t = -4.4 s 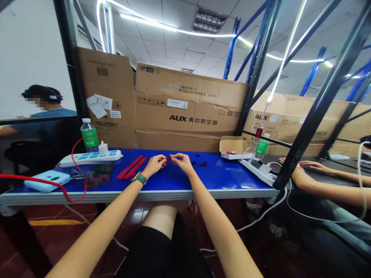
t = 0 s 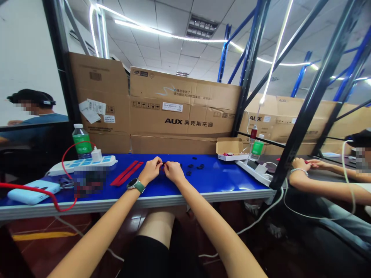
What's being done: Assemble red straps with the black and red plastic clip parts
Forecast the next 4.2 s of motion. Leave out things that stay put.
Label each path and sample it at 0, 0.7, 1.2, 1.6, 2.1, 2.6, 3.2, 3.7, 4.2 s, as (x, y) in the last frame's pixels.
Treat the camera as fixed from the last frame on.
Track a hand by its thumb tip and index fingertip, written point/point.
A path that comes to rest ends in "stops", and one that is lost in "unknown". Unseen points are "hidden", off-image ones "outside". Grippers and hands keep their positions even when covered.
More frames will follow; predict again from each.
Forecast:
red strap: (163, 166) (163, 168) (170, 161) (165, 159) (163, 164) (161, 160) stops
left hand: (161, 163)/(162, 165) (160, 162)/(163, 163) (162, 164)/(165, 164) (165, 166)/(169, 166) (161, 163)/(161, 163) (163, 164)/(158, 162) (164, 167)/(162, 161) (161, 162)/(162, 157) (165, 165)/(165, 159)
right hand: (166, 165)/(166, 169) (164, 164)/(163, 164) (173, 157)/(175, 157) (167, 160)/(170, 155) (166, 162)/(170, 160) (165, 167)/(167, 164) (165, 163)/(164, 157) (165, 161)/(163, 158) (167, 160)/(166, 160)

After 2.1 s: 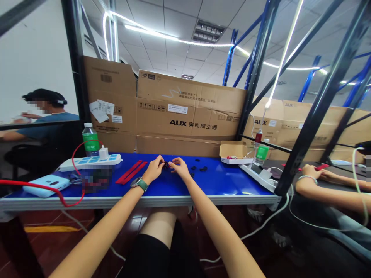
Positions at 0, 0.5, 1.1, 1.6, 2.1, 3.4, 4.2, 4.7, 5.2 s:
right hand: (169, 163)/(173, 161) (169, 167)/(171, 165) (169, 163)/(168, 158) (169, 162)/(167, 159) (171, 161)/(169, 161) (170, 165)/(172, 160) (169, 168)/(168, 161) (167, 171)/(168, 164) (170, 169)/(168, 163)

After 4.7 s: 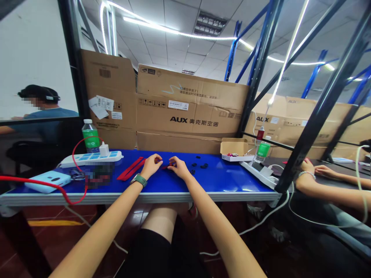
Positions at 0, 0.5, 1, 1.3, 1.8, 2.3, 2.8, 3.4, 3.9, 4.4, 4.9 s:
red strap: (165, 167) (166, 163) (170, 164) (169, 165) (172, 159) stops
red strap: (134, 169) (134, 169) (134, 169) (134, 169) (142, 166) (156, 165) (166, 165) (176, 172) (172, 171) (162, 172) (175, 171)
black plastic strap slider: hidden hidden hidden hidden hidden hidden hidden (185, 165) (175, 158) (155, 158) (158, 161)
left hand: (163, 161)/(162, 160) (163, 165)/(166, 164) (162, 165)/(168, 161) (164, 168)/(167, 165) (155, 166)/(154, 165) (159, 166)/(158, 165) (163, 164)/(165, 164) (171, 173)/(177, 173) (168, 167)/(172, 163) (156, 158)/(158, 157) (158, 161)/(159, 161)
right hand: (168, 168)/(169, 161) (171, 166)/(169, 160) (172, 171)/(171, 162) (173, 169)/(172, 162) (167, 171)/(166, 166) (176, 165)/(176, 160) (184, 164)/(182, 164) (192, 163)/(191, 163) (177, 160)/(174, 158) (163, 173)/(162, 172) (167, 167)/(165, 167)

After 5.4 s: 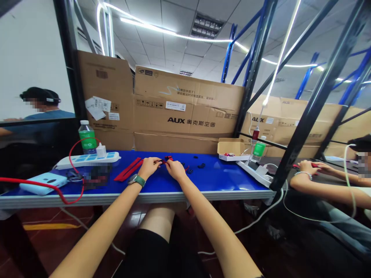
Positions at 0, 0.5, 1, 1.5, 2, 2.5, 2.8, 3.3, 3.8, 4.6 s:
red strap: (176, 170) (177, 168) (176, 168) (170, 175) (166, 176) (167, 177) (165, 176) (164, 172) (165, 172) (165, 162)
left hand: (161, 163)/(163, 161) (162, 162)/(165, 162) (163, 163)/(167, 163) (161, 161)/(166, 162) (163, 161)/(165, 161) (165, 162)/(167, 160) (166, 162)/(167, 158) (166, 162)/(166, 158) (166, 162)/(166, 162) (156, 156)/(159, 156)
right hand: (167, 164)/(167, 166) (167, 161)/(164, 160) (166, 162)/(166, 159) (169, 161)/(165, 160) (167, 163)/(163, 162) (168, 160)/(166, 160) stops

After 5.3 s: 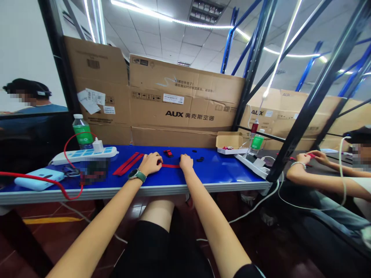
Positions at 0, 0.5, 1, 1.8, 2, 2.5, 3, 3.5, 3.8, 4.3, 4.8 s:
red strap: (167, 165) (154, 165) (146, 163) (145, 160) (146, 159) (147, 159) (162, 154) (163, 154) (163, 154) (164, 155) (164, 162)
black plastic buckle clip: hidden hidden hidden (174, 155) (170, 152) (172, 151) (165, 153) (164, 153) (166, 153) (167, 155) (172, 160)
left hand: (162, 163)/(163, 163) (168, 165)/(169, 164) (168, 164)/(170, 165) (162, 157)/(163, 158) (162, 157)/(162, 158) (162, 157)/(162, 158) (162, 157)/(162, 159) (162, 156)/(163, 156) (164, 156)/(166, 156) (164, 161)/(165, 156) (165, 163)/(164, 160)
right hand: (184, 160)/(180, 158) (192, 157)/(191, 158) (181, 158)/(179, 158) (176, 157)/(173, 156) (171, 153)/(170, 151) (173, 153)/(171, 151) (166, 156)/(167, 156) (166, 154)/(166, 156) (167, 154)/(167, 152) (171, 155)/(171, 152) (175, 157)/(173, 156)

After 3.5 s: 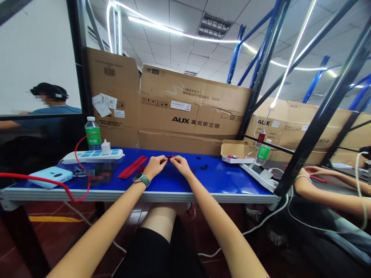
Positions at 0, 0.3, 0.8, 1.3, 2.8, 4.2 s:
red strap: (168, 159) (167, 160) (168, 160) (168, 167) (168, 159) (171, 160)
black plastic buckle clip: (169, 158) (170, 159) (172, 161) (176, 166) hidden hidden
left hand: (167, 161)/(168, 162) (168, 161)/(171, 161) (169, 166)/(170, 161) (169, 169)/(168, 166) (167, 157)/(168, 159) (168, 159)/(169, 158)
right hand: (171, 160)/(170, 162) (172, 160)/(171, 157) (175, 161)/(175, 158) (179, 164)/(177, 162) (170, 161)/(168, 160) (171, 159)/(173, 159)

